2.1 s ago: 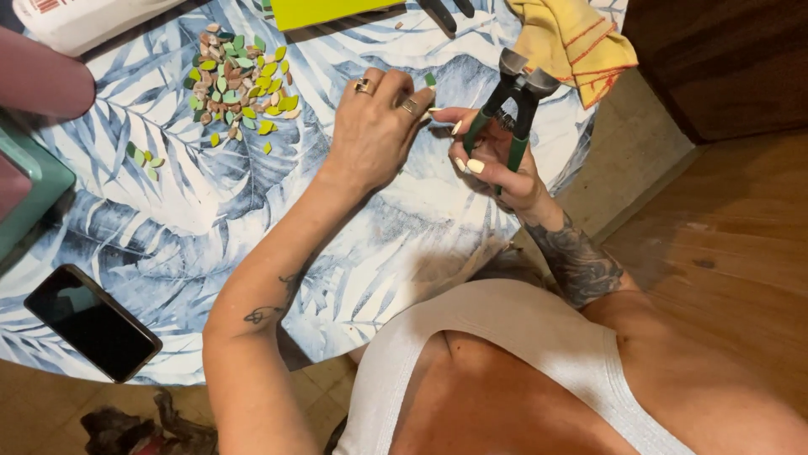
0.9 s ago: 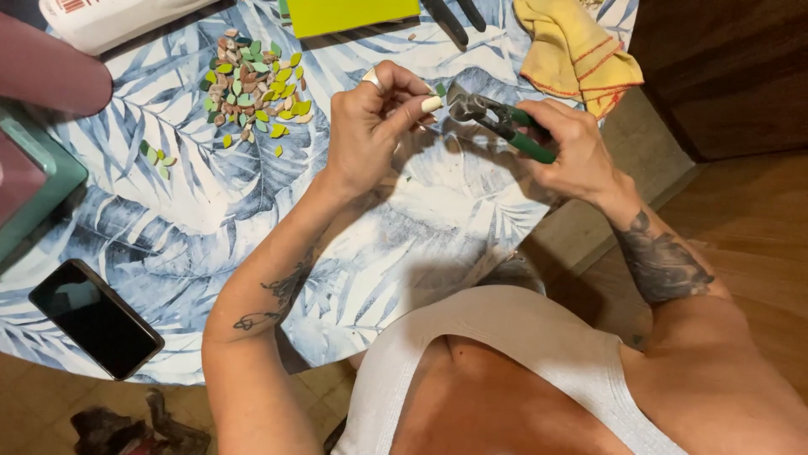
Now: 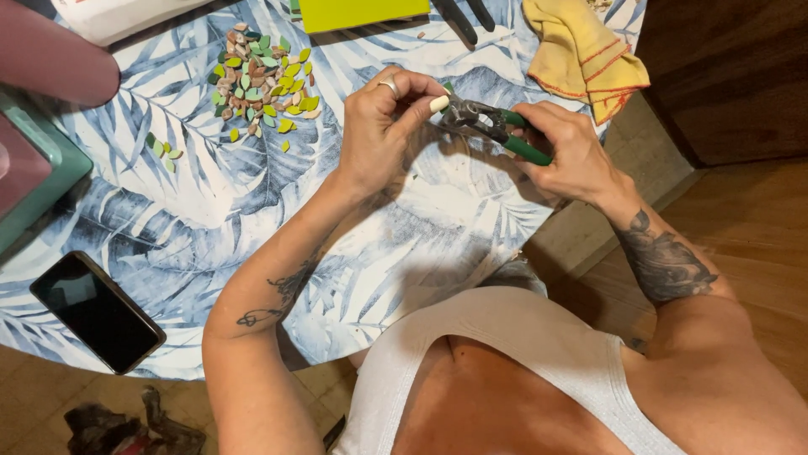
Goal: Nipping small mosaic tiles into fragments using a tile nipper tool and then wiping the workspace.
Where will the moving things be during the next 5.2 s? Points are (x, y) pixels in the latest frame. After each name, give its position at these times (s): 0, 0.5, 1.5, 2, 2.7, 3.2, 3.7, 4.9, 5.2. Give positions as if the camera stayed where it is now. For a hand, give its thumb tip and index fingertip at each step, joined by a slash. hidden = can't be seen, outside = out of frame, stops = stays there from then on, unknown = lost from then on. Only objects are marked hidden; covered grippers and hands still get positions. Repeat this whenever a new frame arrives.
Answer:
small green tile piece: (449, 101) (444, 110) (444, 121) stops
left hand: (436, 99)/(440, 94) (424, 98)/(431, 111) (434, 110)/(431, 124) (434, 113)/(435, 127) (434, 117)/(438, 136) (431, 113)/(435, 128) (432, 112)/(434, 130) (436, 116)/(439, 136) (438, 117)/(440, 141)
right hand: (521, 156)/(511, 112) (522, 148)/(509, 131) (522, 155)/(509, 130) (527, 154)/(512, 140) (527, 159)/(513, 143) (526, 150)/(510, 130) (526, 162)/(506, 124) (525, 151)/(507, 136) (525, 158)/(506, 126)

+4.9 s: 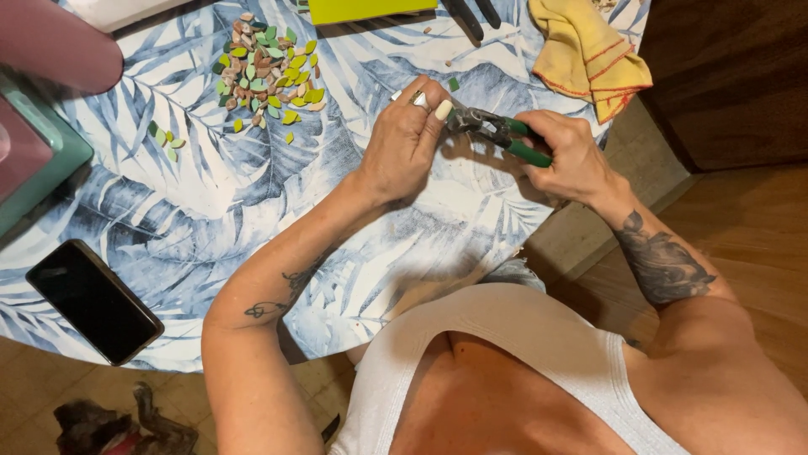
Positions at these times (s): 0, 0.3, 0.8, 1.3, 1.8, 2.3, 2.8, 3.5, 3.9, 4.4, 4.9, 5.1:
green-handled tile nippers: (492, 129) (493, 129) (491, 130) (495, 132) (497, 134) (498, 133) (496, 134) (498, 135) (498, 136) (501, 136) (510, 152) (515, 144)
left hand: (444, 107)/(446, 128) (446, 108)/(447, 133) (443, 108)/(444, 127) (446, 109)/(447, 136) (435, 114)/(439, 127) (446, 110)/(447, 124) (443, 113)/(448, 131) (443, 118)/(437, 134) (441, 124)/(438, 133) (447, 119)/(445, 136) (460, 113)/(463, 141) (452, 104)/(466, 123)
right hand: (529, 147)/(512, 132) (529, 154)/(511, 121) (526, 149)/(510, 133) (530, 149)/(514, 140) (530, 157)/(510, 130) (532, 156)/(515, 136) (532, 157)/(514, 138) (526, 154)/(510, 134) (532, 158)/(511, 134) (530, 151)/(518, 144) (469, 182)/(472, 159) (474, 177)/(475, 158)

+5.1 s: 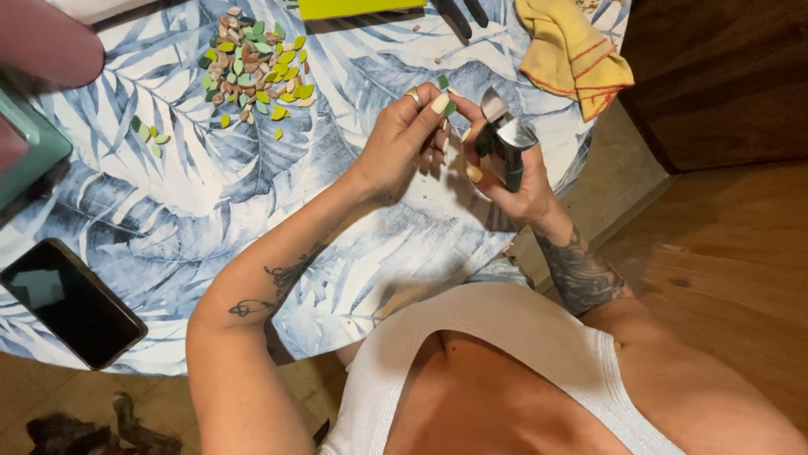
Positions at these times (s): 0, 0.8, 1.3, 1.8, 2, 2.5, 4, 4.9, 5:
green-handled tile nippers: (506, 136) (498, 146) (505, 119) (495, 128) stops
left hand: (444, 98)/(458, 117) (448, 104)/(448, 111) (436, 95)/(438, 115) (437, 103)/(436, 116) (439, 103)/(434, 116) (438, 107)/(431, 123) (433, 108)/(431, 130) (435, 109)/(432, 127) (428, 117)/(427, 130)
right hand: (466, 171)/(467, 152) (475, 176)/(468, 145) (535, 158)/(522, 112) (529, 157)/(515, 114) (529, 158)/(512, 118) (532, 157)/(512, 132) (522, 162)/(505, 132) stops

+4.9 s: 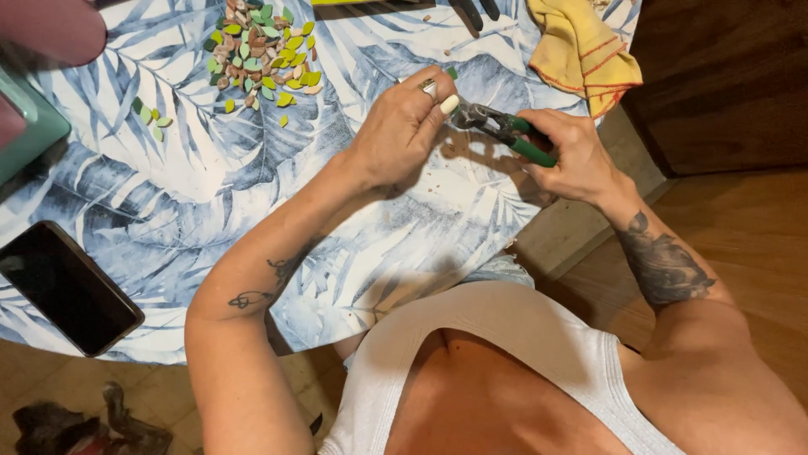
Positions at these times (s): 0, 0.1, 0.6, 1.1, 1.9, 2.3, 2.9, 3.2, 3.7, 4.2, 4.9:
right hand: (525, 155)/(513, 120) (525, 157)/(512, 123) (530, 154)/(516, 134) (529, 160)/(515, 132) (539, 157)/(524, 145) (530, 158)/(515, 129) (536, 153)/(521, 135) (535, 155)/(519, 131) (536, 154)/(520, 130) (532, 154)/(517, 128) (531, 157)/(518, 123)

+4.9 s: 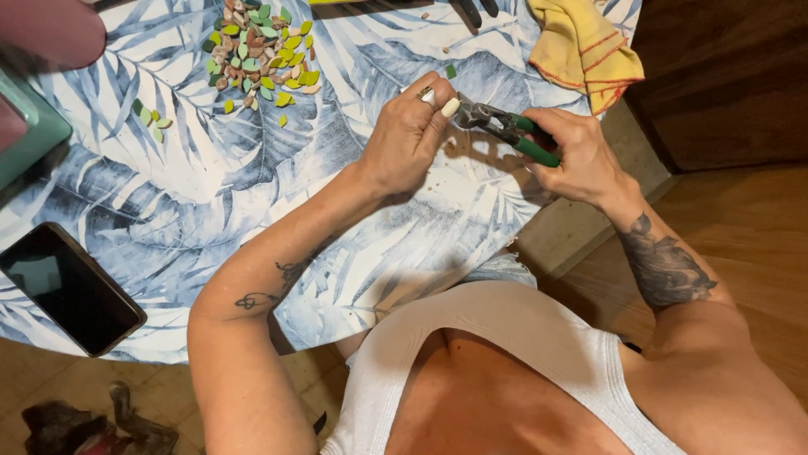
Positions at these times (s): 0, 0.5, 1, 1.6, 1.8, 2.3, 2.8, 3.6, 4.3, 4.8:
green-handled tile nippers: (501, 125) (501, 126) (499, 125) (503, 127) (503, 126) (499, 125) (515, 91) (503, 88) (497, 90) (502, 86)
small green tile piece: (457, 110) (456, 111) (455, 111) (457, 112) (457, 114) (455, 113) (459, 109) (460, 101) (452, 89) hidden
left hand: (449, 103)/(450, 129) (448, 104)/(447, 125) (446, 105)/(446, 125) (449, 105)/(450, 126) (449, 106)/(448, 123) (448, 105)/(447, 124) (451, 102)/(453, 119) (451, 106)/(467, 120) (442, 92)/(446, 113) (305, 69)/(292, 69)
right hand: (531, 155)/(517, 120) (535, 151)/(521, 138) (529, 153)/(517, 122) (533, 150)/(520, 129) (532, 151)/(519, 122) (532, 156)/(519, 119) (515, 135)/(515, 121) (492, 134)/(487, 122) stops

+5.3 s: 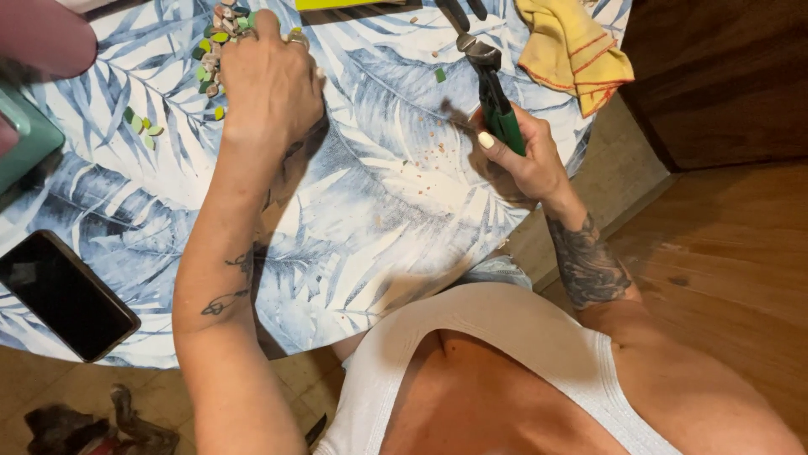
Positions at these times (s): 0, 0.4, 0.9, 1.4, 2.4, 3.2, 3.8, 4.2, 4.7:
green-handled tile nippers: (491, 90) (492, 90) (494, 85) (507, 86) (496, 99) (498, 100) (493, 106) (492, 109) (492, 116)
small green square tile piece: (439, 75) (439, 75) (445, 73) (441, 56) (460, 64) (455, 73) (454, 81) (455, 85) (456, 92)
left hand: (320, 69)/(291, 69) (441, 84)/(424, 60) (435, 79)/(435, 67) (436, 66)/(437, 55) (448, 67)/(453, 56) (435, 60)/(441, 73) (440, 81)/(437, 100) (445, 80)/(439, 102) (446, 86)/(444, 108)
right hand: (479, 138)/(476, 127) (483, 134)/(476, 123) (485, 131)/(478, 118) (495, 133)/(487, 117) (522, 135)/(516, 89) (526, 134)/(516, 104) (523, 139)/(511, 109) (523, 136)/(513, 115) (525, 143)/(514, 126)

